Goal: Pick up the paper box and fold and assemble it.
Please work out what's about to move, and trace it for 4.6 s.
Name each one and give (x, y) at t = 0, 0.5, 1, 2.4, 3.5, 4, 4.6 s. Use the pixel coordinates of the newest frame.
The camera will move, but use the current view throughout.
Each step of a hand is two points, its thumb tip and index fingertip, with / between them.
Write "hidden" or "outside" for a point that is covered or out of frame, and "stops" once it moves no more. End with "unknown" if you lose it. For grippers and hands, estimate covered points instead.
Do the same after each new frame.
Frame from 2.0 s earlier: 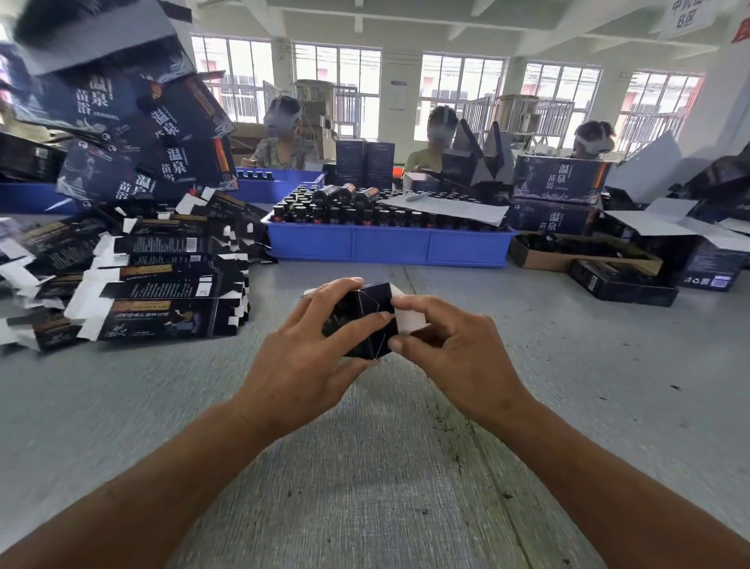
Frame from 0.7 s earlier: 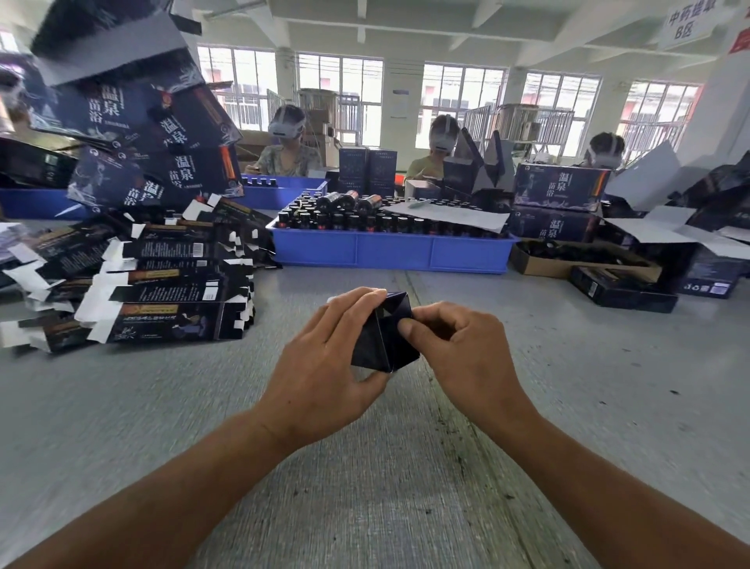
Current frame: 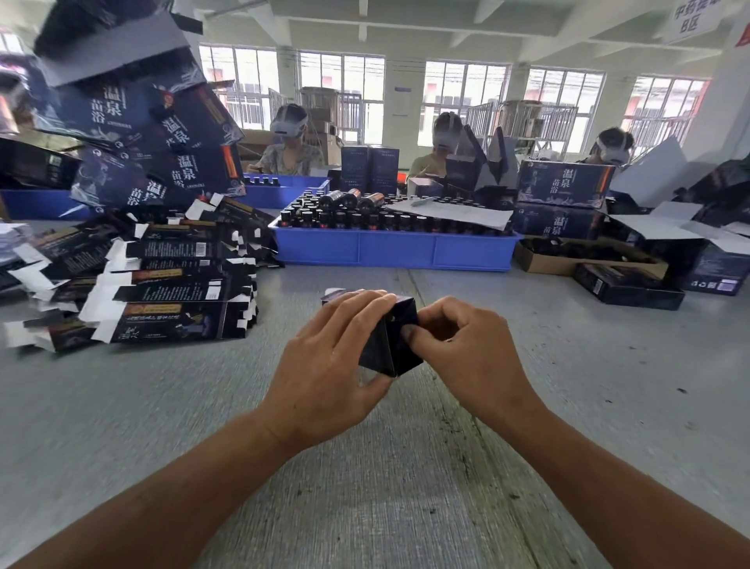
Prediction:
black printed paper box: (381, 334) (381, 333) (374, 315) (390, 346) stops
left hand: (395, 369)/(386, 293) (397, 370)/(387, 292) (359, 303)/(337, 265) (369, 306)/(382, 292) (376, 308)/(364, 269) (372, 305)/(365, 270) (367, 302)/(383, 286)
right hand: (405, 327)/(407, 324) (396, 332)/(407, 296) (403, 364)/(405, 331) (428, 301)/(413, 280) (438, 292)/(428, 277) (435, 296)/(427, 282) (433, 300)/(422, 284)

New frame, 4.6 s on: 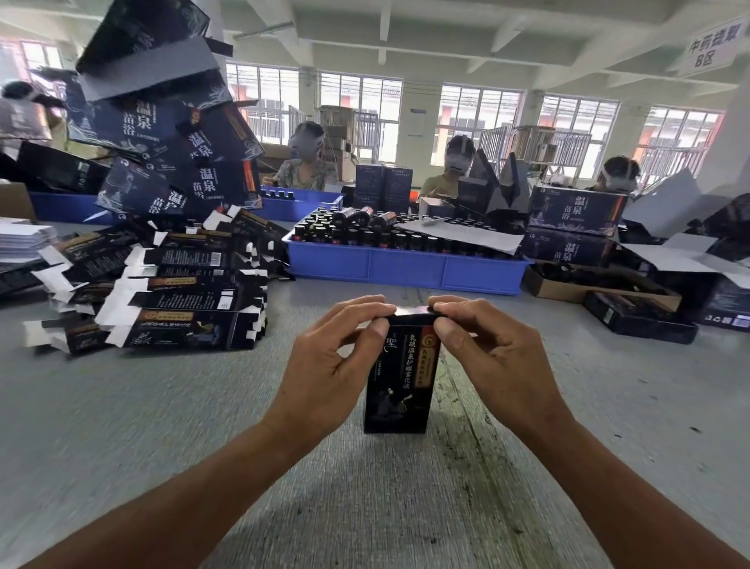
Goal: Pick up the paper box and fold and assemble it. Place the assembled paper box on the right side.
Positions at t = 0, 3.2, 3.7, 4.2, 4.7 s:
black printed paper box: (401, 372) hidden hidden hidden (583, 310)
black printed paper box: (183, 330) (183, 330) (319, 377) (326, 384) (331, 374)

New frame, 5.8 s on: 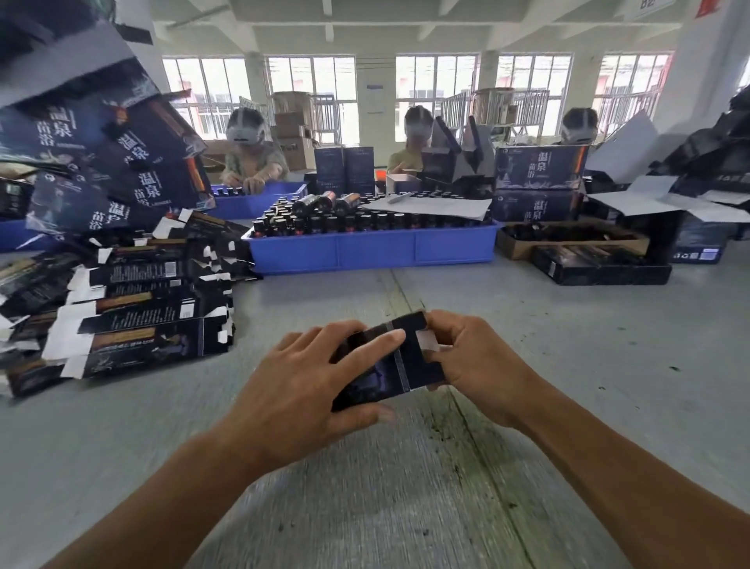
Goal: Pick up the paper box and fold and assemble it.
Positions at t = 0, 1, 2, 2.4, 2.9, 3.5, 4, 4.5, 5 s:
black printed paper box: (369, 366) (359, 345) (353, 339) (350, 337) (364, 344) (368, 343) (372, 344) (371, 344) (357, 337)
left hand: (390, 407)/(391, 320) (359, 391)/(369, 331) (353, 381)/(370, 329) (350, 380)/(364, 326) (360, 391)/(354, 300) (370, 384)/(356, 300) (378, 390)/(361, 302) (375, 387)/(361, 304) (365, 392)/(393, 322)
right hand: (402, 351)/(389, 329) (393, 339)/(384, 302) (381, 360)/(389, 308) (386, 355)/(375, 326) (383, 343)/(386, 329) (391, 339)/(388, 333) (391, 337)/(391, 338) (392, 340)/(394, 339) (363, 371)/(383, 301)

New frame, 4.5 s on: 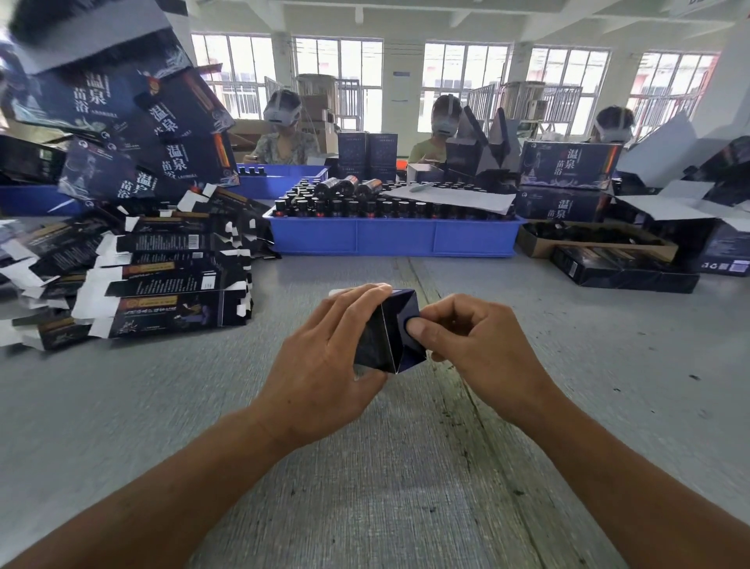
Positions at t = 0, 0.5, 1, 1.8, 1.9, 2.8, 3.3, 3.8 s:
black printed paper box: (384, 330) (369, 321) (369, 318) (391, 344) (392, 345) (393, 344) (394, 345) (377, 326)
left hand: (391, 369)/(383, 286) (380, 373)/(413, 305) (351, 299)/(320, 255) (362, 294)/(379, 277) (364, 296)/(382, 280) (370, 299)/(361, 263) (364, 300)/(380, 283) (358, 313)/(344, 263)
right hand: (411, 324)/(413, 323) (382, 350)/(405, 285) (385, 368)/(396, 336) (438, 293)/(412, 270) (438, 293)/(414, 272) (436, 292)/(422, 275) (428, 298)/(416, 284) (372, 362)/(398, 275)

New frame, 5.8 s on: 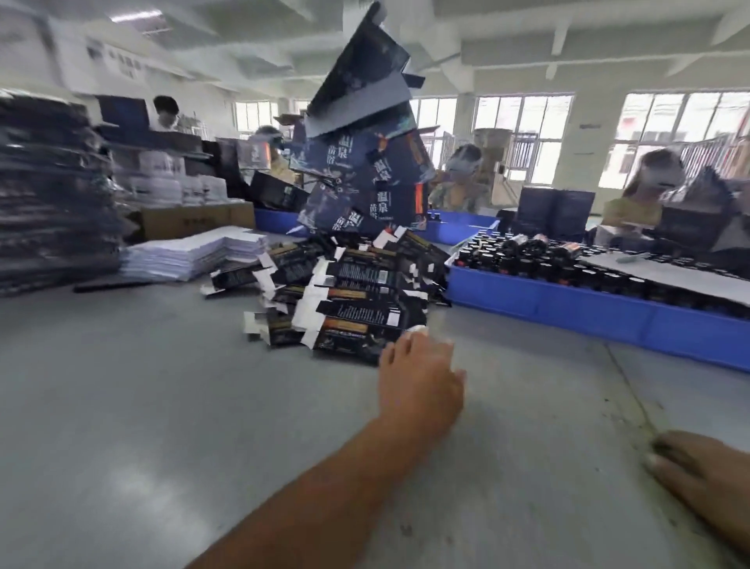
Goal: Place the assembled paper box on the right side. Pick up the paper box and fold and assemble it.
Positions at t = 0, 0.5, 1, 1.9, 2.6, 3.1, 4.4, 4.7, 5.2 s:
black printed paper box: (361, 341) (416, 385) (491, 443) (596, 444) (600, 430) (597, 420) (571, 415) (585, 427) (586, 421)

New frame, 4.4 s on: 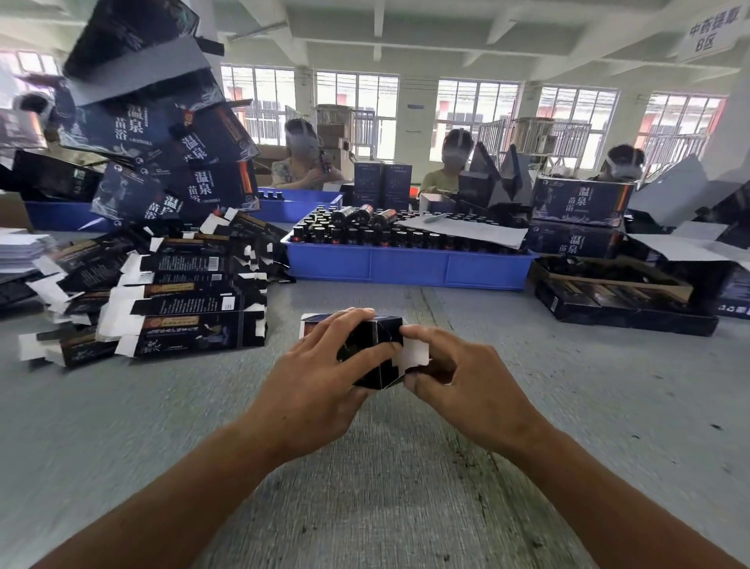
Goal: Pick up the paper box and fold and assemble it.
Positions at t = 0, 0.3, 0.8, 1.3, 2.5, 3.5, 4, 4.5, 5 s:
black printed paper box: (366, 350) (374, 356) (373, 351) (372, 347) (368, 339) (394, 363) (394, 368) stops
left hand: (368, 392)/(389, 344) (373, 399)/(402, 348) (374, 393)/(397, 341) (379, 388)/(376, 303) (380, 387)/(402, 315) (378, 336)/(362, 280) (366, 323)/(386, 306) (368, 327)/(382, 306) (368, 321)/(366, 303)
right hand: (405, 375)/(400, 321) (407, 367)/(409, 348) (400, 358)/(423, 337) (408, 352)/(398, 331) (398, 358)/(416, 312) (419, 339)/(432, 300) (432, 324)/(411, 295) (435, 312)/(427, 293) (435, 318)/(422, 298)

